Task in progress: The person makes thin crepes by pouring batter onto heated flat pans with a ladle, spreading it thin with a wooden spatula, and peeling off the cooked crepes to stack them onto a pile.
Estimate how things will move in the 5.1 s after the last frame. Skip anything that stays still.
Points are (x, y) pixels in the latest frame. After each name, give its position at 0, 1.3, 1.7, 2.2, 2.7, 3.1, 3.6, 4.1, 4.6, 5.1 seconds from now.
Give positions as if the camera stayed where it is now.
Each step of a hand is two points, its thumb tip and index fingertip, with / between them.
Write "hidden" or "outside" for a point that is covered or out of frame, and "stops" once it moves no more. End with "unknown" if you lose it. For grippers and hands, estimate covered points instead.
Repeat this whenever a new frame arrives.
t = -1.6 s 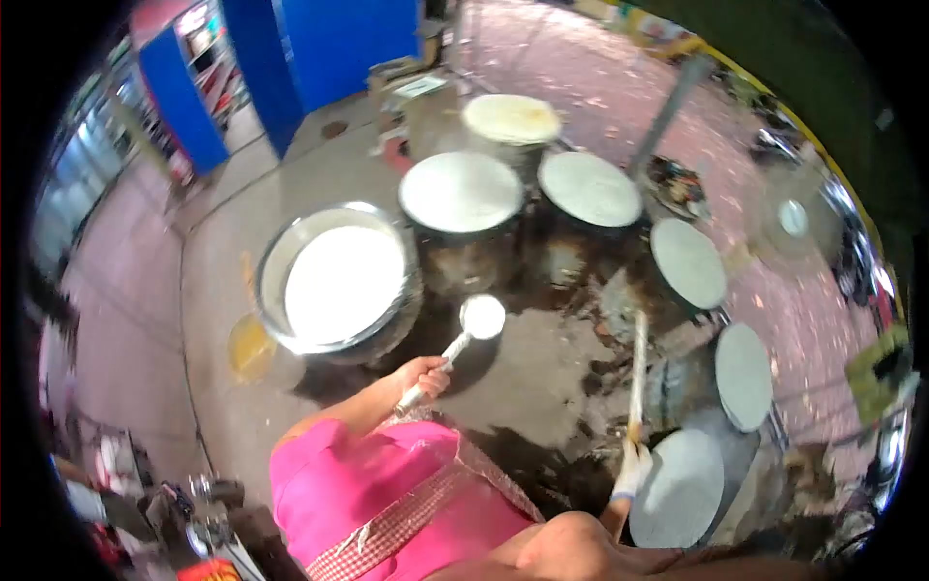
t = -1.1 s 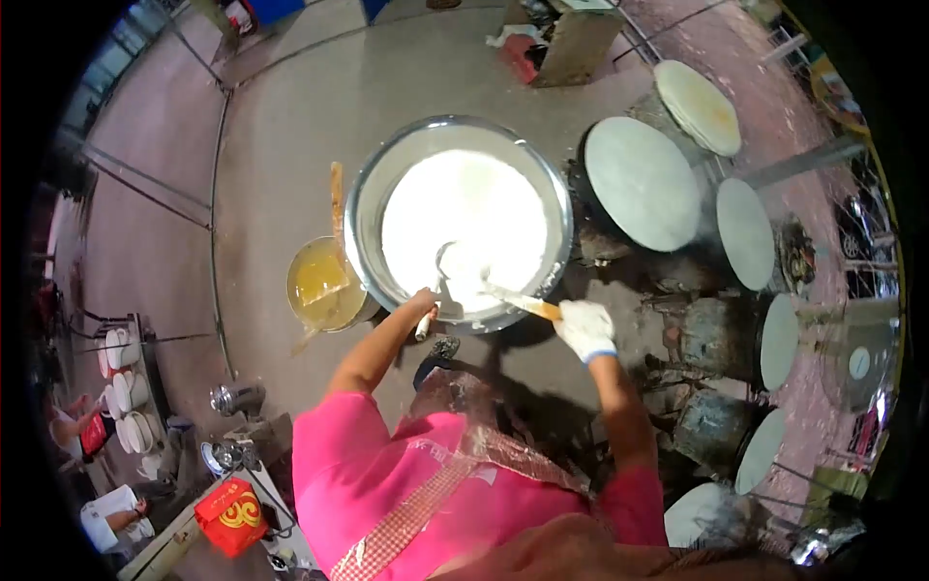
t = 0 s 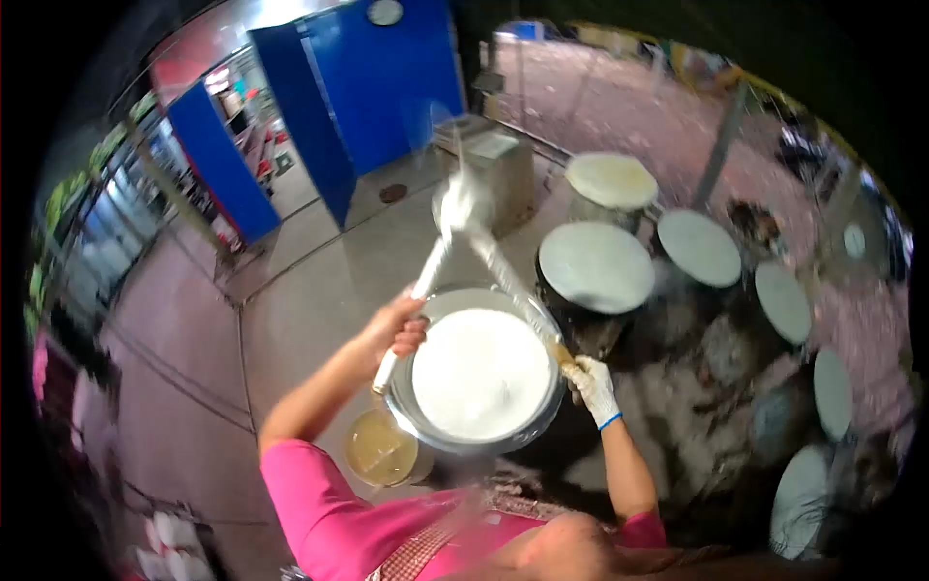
metal ladle with white handle: (431, 272) outside outside (736, 552) (732, 537) (703, 516) (687, 503) (680, 498) (678, 497) (685, 469)
long wooden spatula: (520, 295) outside outside outside outside outside outside outside outside outside
left hand: (421, 292)/(423, 287) outside outside (718, 534)/(733, 538) (710, 528)/(725, 527) (678, 516)/(689, 510) (661, 508)/(667, 502) (651, 508)/(657, 500) (653, 507)/(657, 501) (668, 470)/(670, 467)
right hand: (570, 368)/(572, 365) outside outside outside outside outside outside outside outside outside

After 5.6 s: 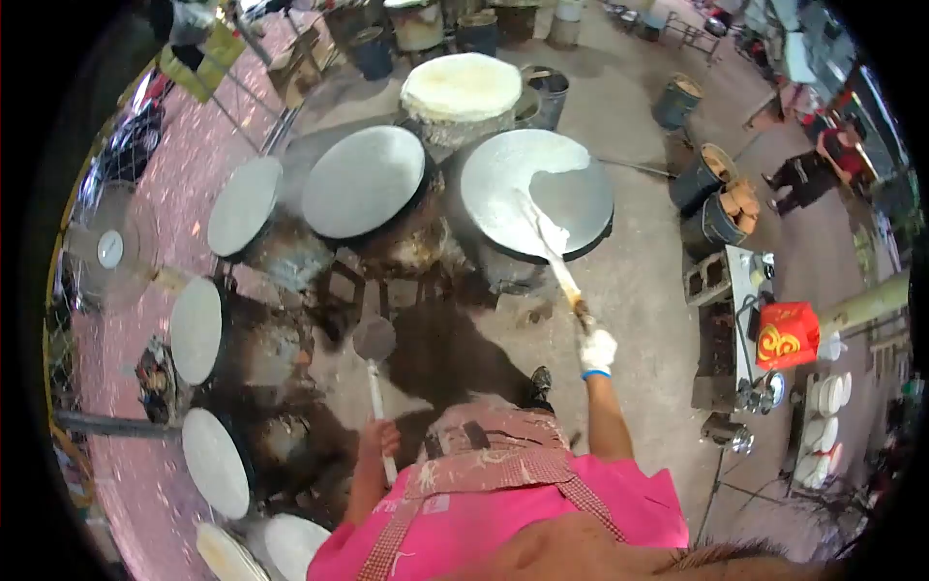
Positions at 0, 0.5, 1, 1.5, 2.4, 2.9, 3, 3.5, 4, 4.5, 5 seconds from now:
metal ladle with white handle: (376, 389) (397, 374) (439, 343) (464, 336) (434, 344) (439, 277) (455, 244) (481, 244) (364, 292) (318, 408) (275, 418)
long wooden spatula: (559, 267) (584, 222) (562, 249) (615, 211) (583, 213) (605, 191) (577, 216) (548, 238) (462, 241) (278, 291) (237, 280)
left hand: (383, 415)/(380, 428) (400, 419)/(403, 434) (435, 393)/(430, 409) (467, 369)/(460, 380) (434, 379)/(427, 390) (437, 304)/(430, 316) (453, 272)/(446, 282) (485, 263)/(489, 266) (370, 339)/(373, 350) (328, 417)/(332, 423) (284, 426)/(282, 415)
right hand: (572, 324)/(577, 319) (588, 281)/(590, 279) (587, 276)/(591, 271) (622, 241)/(622, 248) (606, 248)/(605, 256) (625, 246)/(629, 246) (619, 259)/(625, 258) (582, 308)/(585, 303) (497, 300)/(503, 293) (319, 284)/(332, 283) (265, 258)/(271, 249)

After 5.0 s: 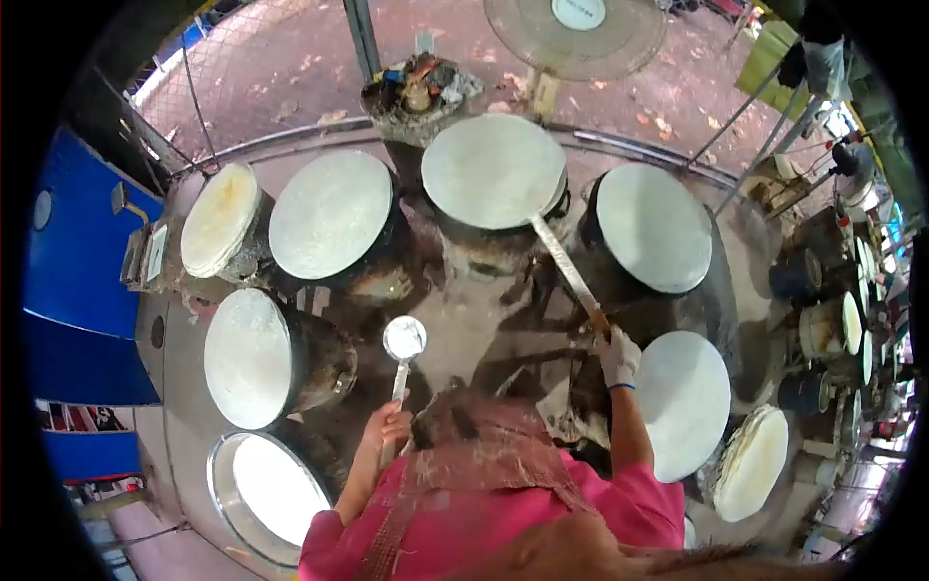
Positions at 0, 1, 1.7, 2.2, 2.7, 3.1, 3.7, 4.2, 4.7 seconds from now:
metal ladle with white handle: (399, 381) (371, 393) (331, 454) (300, 446) (275, 434) (283, 514) (301, 530) hidden (186, 524)
long wooden spatula: (570, 276) (437, 159) (203, 202) (192, 116) (239, 162) (212, 398) (297, 500) (147, 520) (237, 455)
thin round crepe: (493, 170) (475, 155) (293, 151) (204, 212) (219, 220) stops
left hand: (393, 399)/(406, 392) (379, 411)/(381, 422) (349, 465)/(356, 479) (313, 451)/(325, 460) (289, 443)/(289, 437) (295, 514)/(296, 511) (296, 527)/(300, 532) outside (209, 543)/(217, 548)
right hand: (600, 332)/(611, 333) (501, 128)/(501, 125) (221, 142)/(222, 136) (213, 149)/(214, 150) (261, 186)/(270, 177) (213, 361)/(216, 357) (304, 485)/(306, 468) (179, 506)/(173, 497) (296, 465)/(305, 455)

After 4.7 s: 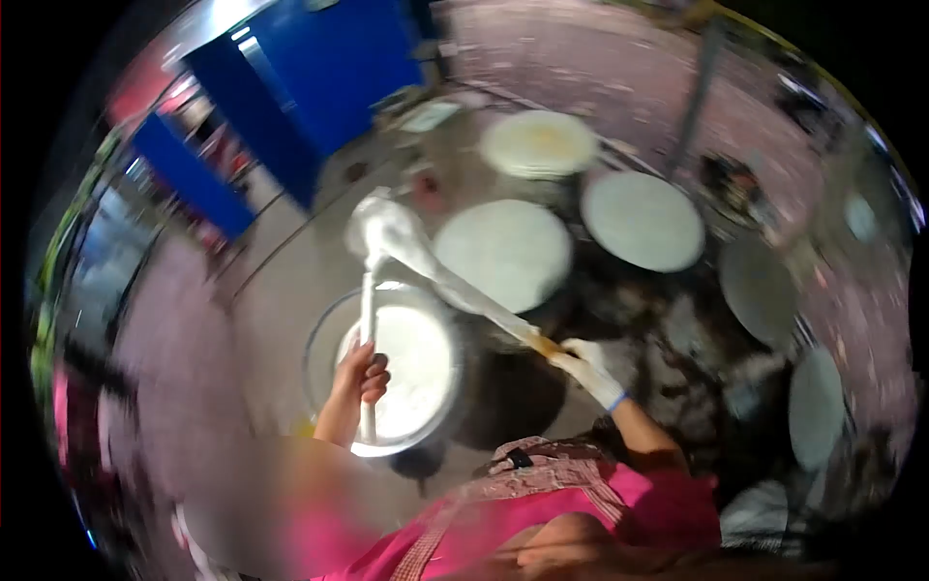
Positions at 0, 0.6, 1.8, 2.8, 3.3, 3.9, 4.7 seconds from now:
metal ladle with white handle: (369, 301) (759, 297) (708, 262) (714, 282) (684, 302) (673, 308) (650, 306)
long wooden spatula: (486, 306) (774, 383) (783, 309) (792, 284) (773, 279) (781, 289) (770, 329)
left hand: (371, 340)/(374, 351) (748, 299)/(756, 308) (701, 283)/(698, 261) (706, 308)/(705, 285) (680, 323)/(674, 309) (674, 334)/(664, 320) (647, 344)/(640, 320)
right hand: (548, 361)/(553, 361) (766, 448)/(767, 451) (776, 320)/(774, 321) (801, 313)/(799, 313) (791, 318)/(788, 315) (794, 308)/(792, 312) (805, 368)/(805, 375)

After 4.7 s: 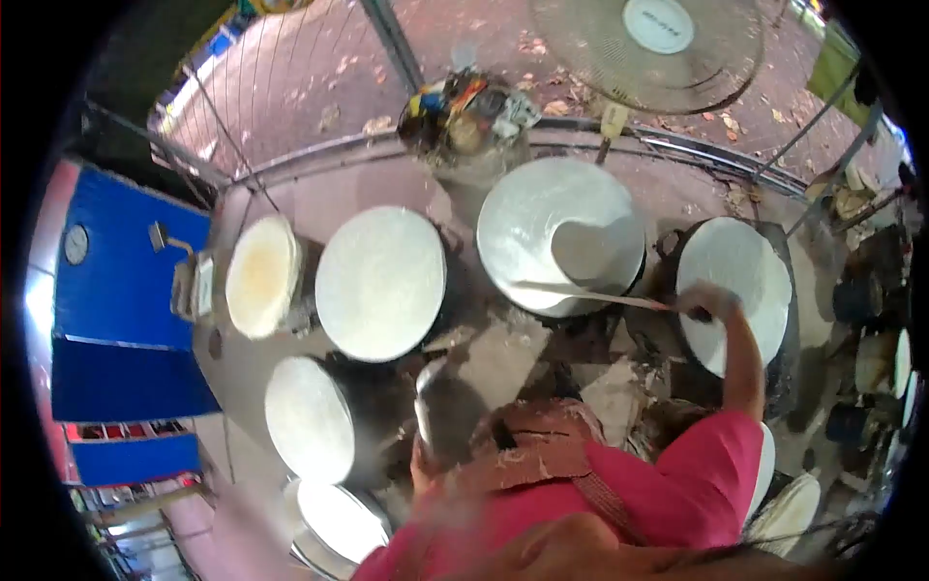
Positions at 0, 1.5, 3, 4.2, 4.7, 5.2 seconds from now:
metal ladle with white handle: (422, 410) (412, 424) (427, 367) (497, 386) (582, 426) (598, 402)
long wooden spatula: (598, 296) (617, 274) (606, 258) (649, 330) (758, 442) (706, 451)
left hand: (442, 455)/(422, 433) (410, 463)/(408, 477) (428, 392)/(417, 407) (483, 408)/(466, 426) (568, 436)/(551, 449) (582, 413)/(573, 421)
right hand: (681, 313)/(687, 319) (606, 342)/(611, 338) (638, 313)/(643, 313) (643, 390)/(652, 388) (727, 491)/(724, 490) (686, 515)/(693, 510)

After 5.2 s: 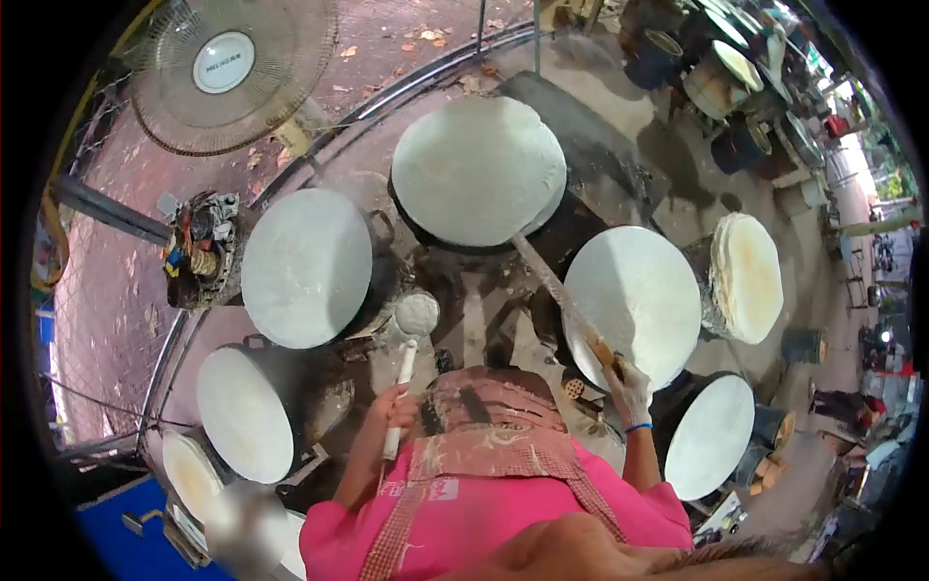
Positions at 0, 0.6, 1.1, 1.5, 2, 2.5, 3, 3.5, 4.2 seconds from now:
metal ladle with white handle: (405, 366) (406, 352) (372, 344) (365, 338) (362, 344) (420, 359) (501, 383) (487, 402) outside
long wooden spatula: (566, 305) (583, 180) (568, 135) (576, 120) (515, 64) (773, 115) (740, 220) (718, 251) (374, 468)
thin round crepe: (479, 171) (479, 171) (474, 170) (475, 170) (448, 147) (684, 220) (803, 279) (767, 286) hidden
left hand: (403, 385)/(398, 399) (402, 372)/(391, 389) (366, 368)/(366, 371) (361, 362)/(353, 371) (361, 362)/(352, 372) (409, 376)/(402, 390) (491, 399)/(482, 411) (486, 418)/(484, 432) outside
right hand: (607, 370)/(613, 359) (567, 258)/(570, 263) (542, 191)/(551, 200) (543, 186)/(547, 191) (507, 156)/(518, 160) (759, 203)/(755, 203) (778, 272)/(778, 266) (748, 307)/(748, 303) (449, 444)/(443, 429)

